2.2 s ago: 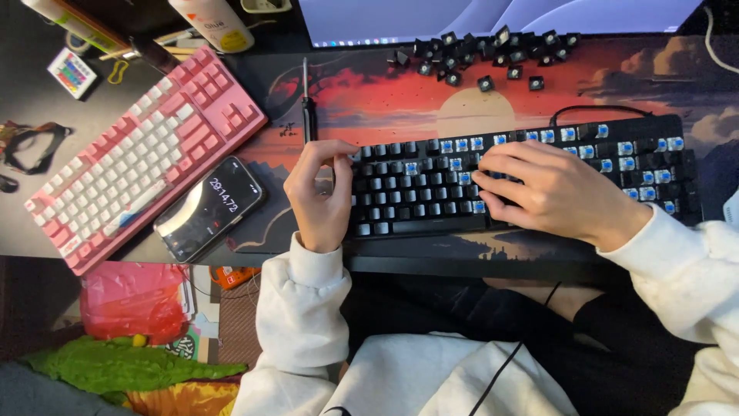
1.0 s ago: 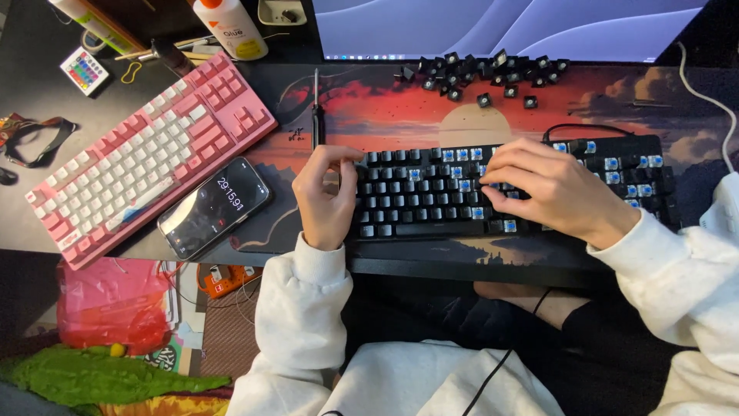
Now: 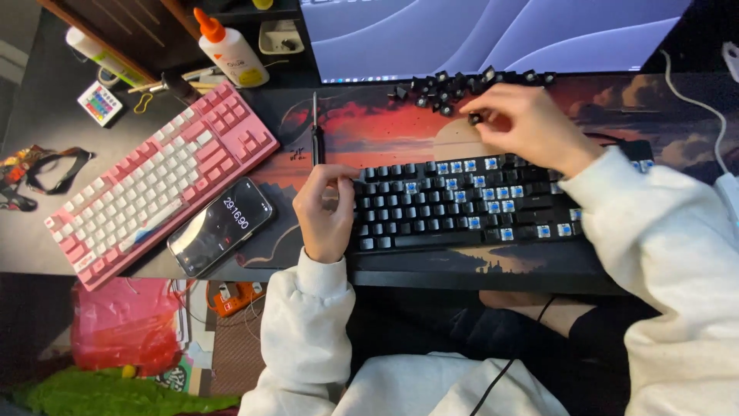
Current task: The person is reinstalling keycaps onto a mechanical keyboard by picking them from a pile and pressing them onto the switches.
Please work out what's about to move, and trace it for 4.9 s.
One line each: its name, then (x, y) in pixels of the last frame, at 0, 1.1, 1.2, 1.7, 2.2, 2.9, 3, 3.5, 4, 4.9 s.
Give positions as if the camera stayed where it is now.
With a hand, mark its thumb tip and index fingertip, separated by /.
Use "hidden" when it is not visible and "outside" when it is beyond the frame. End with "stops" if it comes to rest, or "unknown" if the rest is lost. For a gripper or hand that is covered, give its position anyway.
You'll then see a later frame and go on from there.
black keycap: (475, 118) (483, 171) (479, 178) hidden hidden hidden hidden hidden hidden hidden
black keycap: (499, 106) (499, 106) (499, 106) (499, 106) (513, 109) (501, 147) (499, 152) (473, 210) (469, 231) (580, 209)
left hand: (337, 172)/(357, 176) (340, 174)/(359, 177) (339, 174)/(358, 176) (342, 175)/(361, 177) (343, 175)/(359, 178) (341, 176)/(357, 179) (342, 176)/(358, 179) (452, 234)/(446, 204) (464, 242)/(454, 229) (451, 231)/(458, 231)
right hand: (479, 130)/(468, 117) (487, 181)/(482, 168) (486, 185)/(479, 172) (487, 187)/(493, 182) (493, 121)/(502, 112) (513, 145)/(484, 154) (510, 149)/(477, 163) (482, 210)/(454, 219) (478, 259)/(465, 223) (587, 222)/(575, 208)

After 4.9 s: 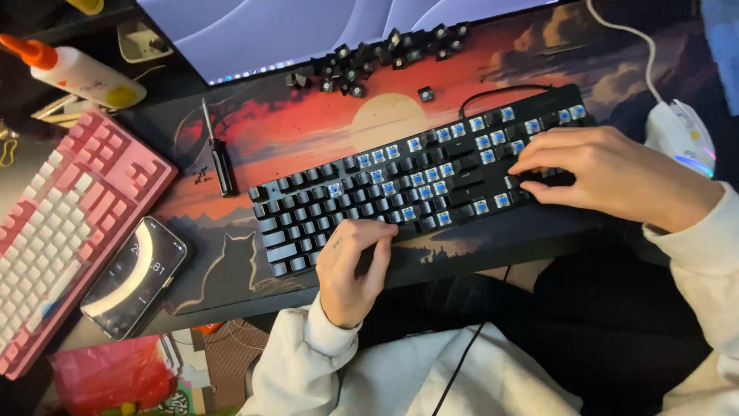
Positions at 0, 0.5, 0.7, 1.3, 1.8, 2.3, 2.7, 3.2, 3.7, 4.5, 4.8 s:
black keycap: (426, 94) (426, 94) (426, 94) (426, 94) (403, 98) (398, 186) (375, 216) (402, 197) hidden hidden hidden
black keycap: (357, 90) (357, 90) (357, 90) (357, 90) (357, 90) (357, 90) (357, 90) (357, 90) (357, 90) (355, 88) (339, 95)
left hand: (383, 234)/(391, 233) (383, 230)/(392, 230) (381, 232)/(389, 232) (382, 231)/(391, 229) (382, 230)/(390, 229) (383, 230)/(387, 224) (385, 230)/(381, 208) (371, 229)/(388, 210) (401, 228)/(408, 208) (398, 231)/(407, 212) (404, 234)/(406, 214)
right hand: (528, 186)/(514, 173) (515, 190)/(521, 185) (522, 187)/(526, 182) (475, 158)/(486, 166) (421, 99)/(393, 72) (427, 184)/(409, 165) (403, 214)/(393, 197) (431, 199)/(417, 181) (453, 192)/(455, 179) (360, 100)/(363, 77) (356, 106)/(332, 89)

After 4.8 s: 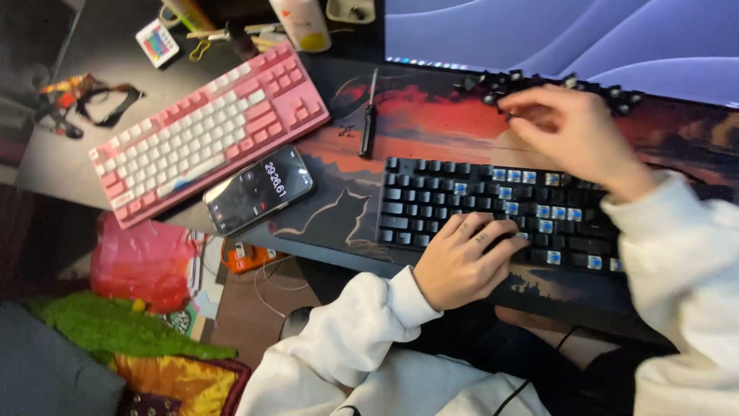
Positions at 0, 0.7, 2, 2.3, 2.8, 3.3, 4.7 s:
black keycap: (506, 112) (569, 183) (707, 207) hidden hidden hidden hidden
black keycap: hidden hidden hidden hidden hidden (563, 102) (613, 182)
right hand: (514, 127)/(499, 105) (570, 203)/(555, 177) (709, 215)/(714, 214) (705, 219)/(711, 216) (677, 147)/(654, 141) (558, 121)/(559, 101) (624, 193)/(611, 172)

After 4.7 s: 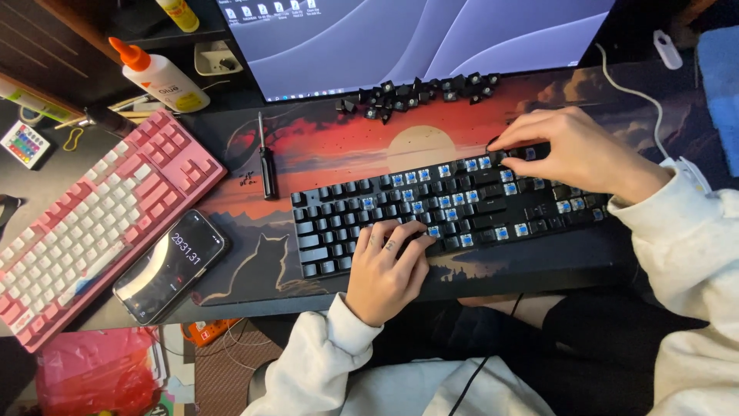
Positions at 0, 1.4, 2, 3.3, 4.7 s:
black keycap: hidden (453, 99) (449, 117) (465, 238) (501, 235)
right hand: (506, 164)/(491, 148) (453, 93)/(435, 85) (453, 130)/(445, 112) (478, 246)/(458, 231) (506, 242)/(507, 236)

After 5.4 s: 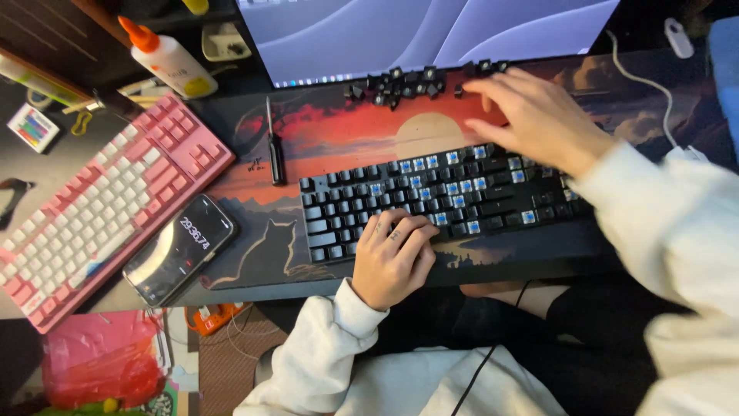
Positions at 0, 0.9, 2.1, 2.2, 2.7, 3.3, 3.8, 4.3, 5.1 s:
black keycap: (458, 90) (469, 165) (545, 172) (544, 174) hidden hidden hidden hidden hidden
black keycap: (495, 90) (495, 90) (495, 90) (495, 90) (495, 90) (500, 98) (510, 147) (474, 169) (457, 191)
right hand: (470, 128)/(465, 89) (476, 180)/(476, 162) (539, 184)/(553, 168) (538, 183)/(549, 168) (545, 193)/(548, 170) (502, 113)/(497, 93) (513, 162)/(511, 142) (480, 174)/(476, 167) (453, 200)/(460, 193)

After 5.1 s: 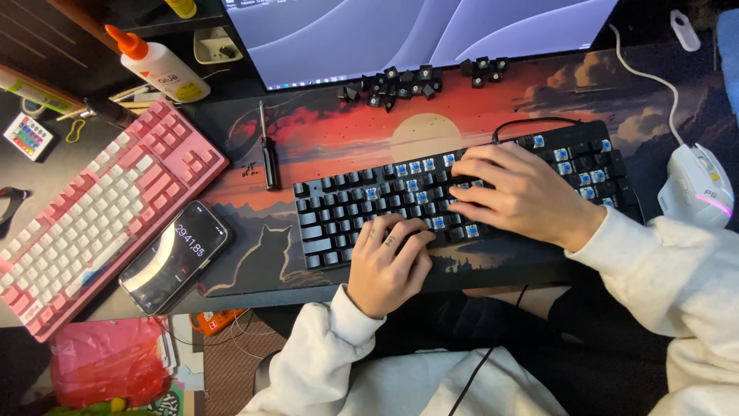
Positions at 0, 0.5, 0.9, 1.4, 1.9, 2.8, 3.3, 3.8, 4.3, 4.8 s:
black keycap: hidden hidden (489, 83) (481, 115) (474, 177) (517, 177) hidden hidden hidden hidden
black keycap: hidden hidden hidden hidden (487, 75) (487, 75) (487, 75) (489, 79) (490, 166) (478, 173)
right hand: (451, 204)/(458, 196) (482, 93)/(468, 58) (477, 97)/(474, 77) (486, 117)/(466, 105) (482, 191)/(461, 169) (520, 186)/(523, 174) (510, 120)/(507, 126) (496, 95)/(491, 66) (503, 175)/(487, 157) (482, 167)/(476, 171)

